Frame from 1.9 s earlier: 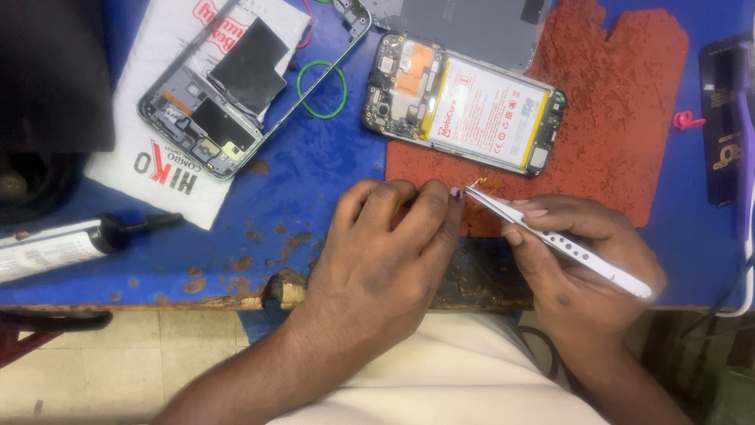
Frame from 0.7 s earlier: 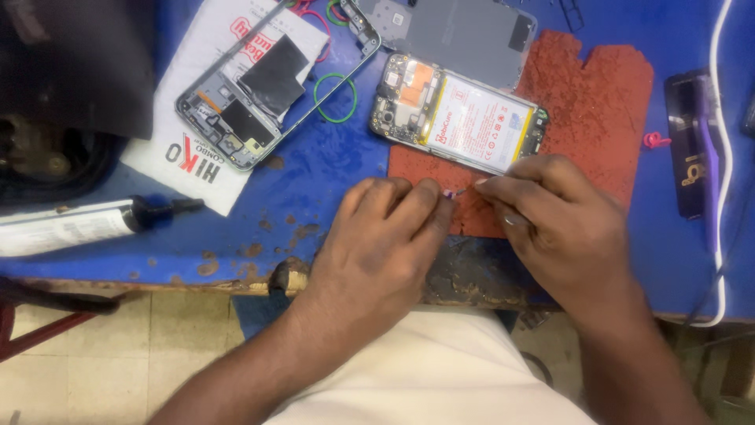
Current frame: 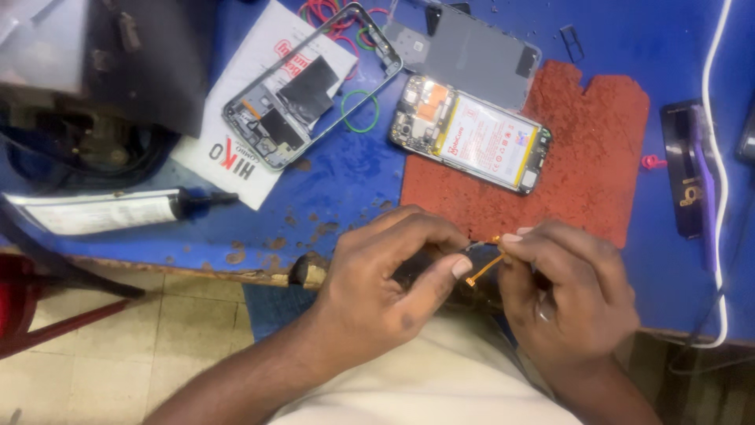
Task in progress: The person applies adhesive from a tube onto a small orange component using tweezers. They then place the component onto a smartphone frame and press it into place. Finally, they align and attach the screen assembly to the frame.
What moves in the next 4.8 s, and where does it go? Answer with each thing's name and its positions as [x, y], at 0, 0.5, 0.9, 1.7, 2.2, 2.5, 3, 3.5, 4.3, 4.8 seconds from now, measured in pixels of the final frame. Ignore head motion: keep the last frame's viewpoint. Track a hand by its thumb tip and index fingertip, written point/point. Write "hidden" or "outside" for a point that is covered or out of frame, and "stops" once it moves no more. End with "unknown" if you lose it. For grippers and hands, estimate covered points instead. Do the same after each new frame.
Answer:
metal tweezers: [543, 313] [546, 313] [541, 275] [542, 261] [533, 281] [523, 289] [541, 275] [543, 275] [545, 320] [553, 312]
small orange flex cable: [485, 257] [465, 263] [456, 254] [458, 255] [447, 261] [440, 266] [450, 265] [450, 262] [452, 274] [451, 272]
left hand: [457, 264]/[454, 249] [440, 249]/[437, 242] [440, 254]/[441, 249] [419, 233]/[412, 247] [429, 260]/[425, 260] [420, 244]/[423, 256] [435, 270]/[438, 253] [437, 266]/[438, 256] [438, 275]/[439, 264] [441, 279]/[439, 257]
right hand: [507, 238]/[517, 238] [488, 254]/[507, 229] [467, 258]/[475, 240] [464, 257]/[472, 247] [460, 262]/[466, 252] [455, 264]/[459, 254] [459, 265]/[469, 254] [459, 269]/[468, 255] [461, 270]/[473, 257] [464, 270]/[477, 258]

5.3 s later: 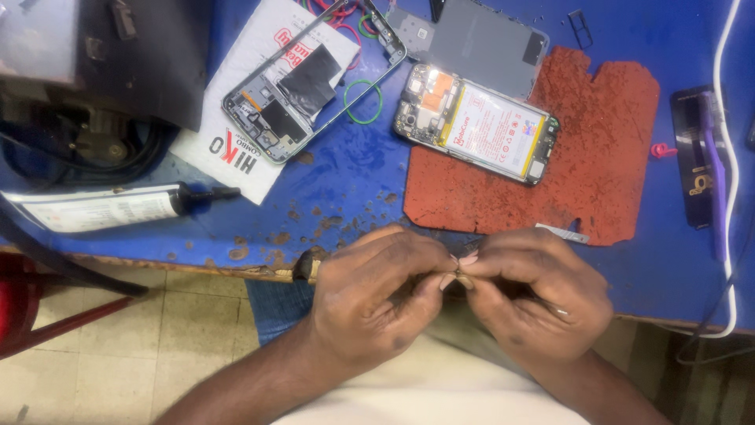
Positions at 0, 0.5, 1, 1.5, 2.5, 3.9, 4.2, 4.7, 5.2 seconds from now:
metal tweezers: [559, 312] [566, 313] [608, 318] [592, 378] [571, 279] [548, 210] [555, 200] [665, 214] [612, 219]
small orange flex cable: [457, 272] [457, 270] [496, 253] [486, 305] [476, 264] [477, 219] [482, 198] [498, 203] [498, 203]
smartphone frame with black sheet: [313, 79] [313, 79] [313, 79] [313, 79] [313, 79] [314, 74] [314, 63] [410, 167] [401, 168]
white adhesive tube with black nozzle: [113, 207] [113, 207] [113, 207] [113, 207] [113, 207] [104, 212] [109, 207] [135, 201] [135, 201]
left hand: [446, 273]/[441, 259] [448, 277]/[442, 253] [294, 225]/[311, 245] [456, 280]/[463, 283] [459, 264]/[464, 256] [319, 146]/[256, 46] [314, 137]/[249, 48] [368, 231]/[349, 145] [363, 229]/[337, 150]
right hand: [466, 270]/[476, 258] [469, 270]/[482, 255] [506, 248]/[525, 241] [503, 301]/[511, 287] [491, 264]/[493, 253] [501, 222]/[502, 219] [508, 205]/[511, 188] [670, 216]/[649, 213] [574, 215]/[594, 207]

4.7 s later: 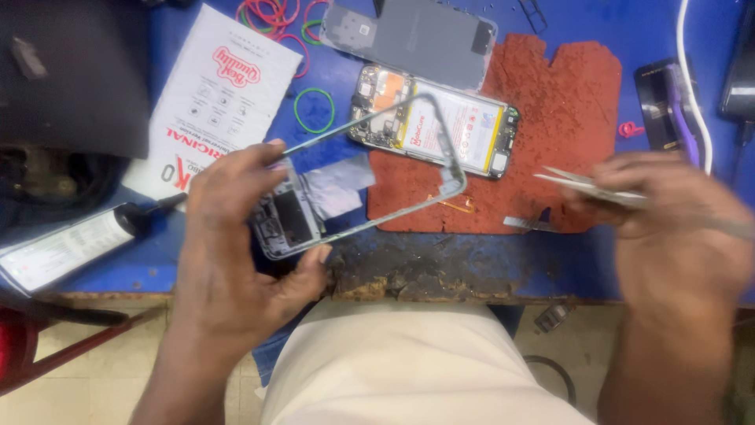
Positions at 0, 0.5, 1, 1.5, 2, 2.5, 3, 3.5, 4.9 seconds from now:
metal tweezers: [631, 198] [582, 206] [567, 198] [604, 211] [655, 271] [541, 219] [527, 225] [524, 222] [525, 212]
small orange flex cable: [460, 203] [460, 203] [460, 203] [483, 201] [565, 274] [442, 219] [442, 201] stops
smartphone frame with black sheet: [357, 177] [348, 179] [343, 183] [353, 190] [471, 252] [446, 228] stops
left hand: [324, 246]/[277, 167] [318, 245]/[264, 174] [314, 248]/[259, 182] [323, 251]/[279, 179] [415, 292]/[424, 209] [418, 288]/[415, 218] [417, 279]/[420, 215] [422, 280]/[426, 211] [422, 284]/[421, 215]
right hand: [635, 200]/[616, 198] [543, 205]/[562, 195] [529, 197]/[548, 183] [575, 204]/[589, 204] [643, 248]/[685, 245] [506, 222]/[531, 218] [495, 218]/[516, 214] [492, 218]/[512, 211] [501, 206]/[531, 207]

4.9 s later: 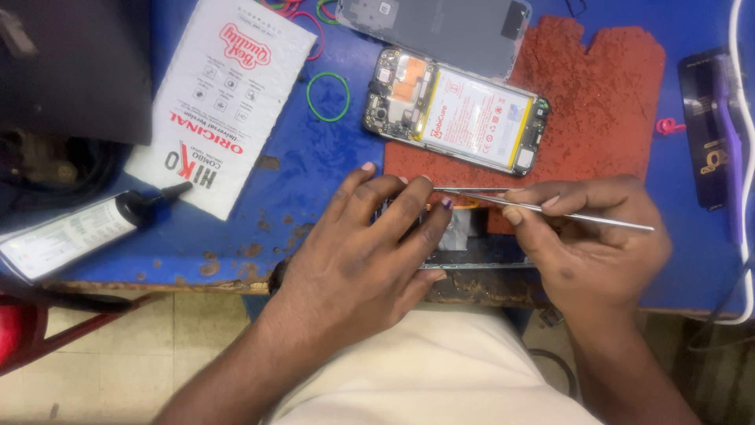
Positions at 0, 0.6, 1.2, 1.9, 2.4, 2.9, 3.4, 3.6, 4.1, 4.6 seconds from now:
right hand: [524, 203]/[559, 207] [523, 196]/[554, 196] [523, 200]/[556, 196] [520, 200]/[553, 199] [524, 205]/[560, 203] [519, 214]/[555, 214] [519, 210]/[552, 207] [517, 211]/[551, 208] [516, 210]/[544, 209] [515, 207]/[544, 208]

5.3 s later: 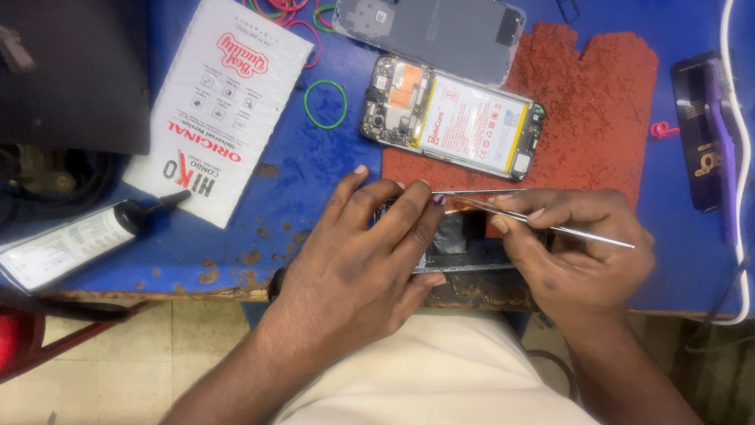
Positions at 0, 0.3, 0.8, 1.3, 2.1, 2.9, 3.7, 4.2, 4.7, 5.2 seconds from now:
metal tweezers: [545, 224] [548, 222] [553, 224] [557, 219] [661, 235] [672, 217] [616, 155] stops
smartphone frame with black sheet: [458, 230] [457, 229] [457, 230] [457, 229] [465, 239] [469, 239] [466, 247] [509, 266] [487, 254] [477, 246]
left hand: [430, 286]/[430, 202] [429, 284]/[431, 202] [430, 284]/[429, 203] [429, 282]/[428, 202] [448, 294]/[422, 204] [452, 289]/[426, 207] [410, 290]/[443, 226] [452, 298]/[529, 388] [434, 275]/[490, 364] [419, 253]/[481, 356]
right hand: [513, 214]/[543, 212] [514, 211]/[545, 210] [517, 212]/[552, 209] [517, 204]/[552, 206] [714, 222]/[676, 211] [629, 211]/[649, 209] [635, 176]/[668, 144] [643, 264]/[529, 223] [591, 271]/[518, 257] [574, 288]/[483, 227]

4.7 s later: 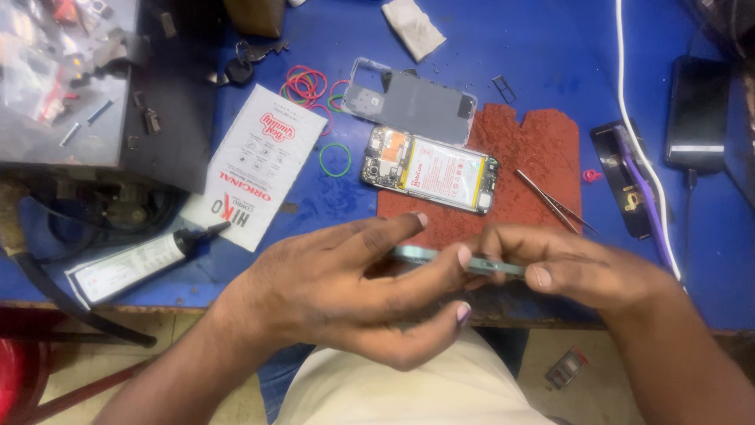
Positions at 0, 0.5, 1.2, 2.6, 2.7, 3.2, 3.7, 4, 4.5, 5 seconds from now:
smartphone frame with black sheet: [458, 261] [449, 254] [437, 159] [444, 212] [443, 211] stops
phone screen assembly with white battery: [429, 169] [429, 169] [421, 177] [443, 227] [441, 226] [440, 223] [435, 222] [436, 219] [440, 217] [439, 213]
left hand: [421, 270]/[455, 307] [410, 259]/[448, 299] [354, 215]/[347, 166] [375, 256]/[372, 215] [371, 259]/[373, 213] [370, 265]/[369, 213] [371, 281]/[381, 250] [370, 283]/[394, 243] [390, 288]/[410, 248] [405, 285]/[414, 237]
right hand: [532, 272]/[488, 278] [518, 281]/[458, 252] [450, 213]/[438, 174] [461, 261]/[442, 235] [459, 264]/[439, 237] [462, 262]/[434, 236] [458, 264]/[435, 238] [455, 265]/[435, 241] [461, 266]/[429, 239] [460, 264]/[435, 238]

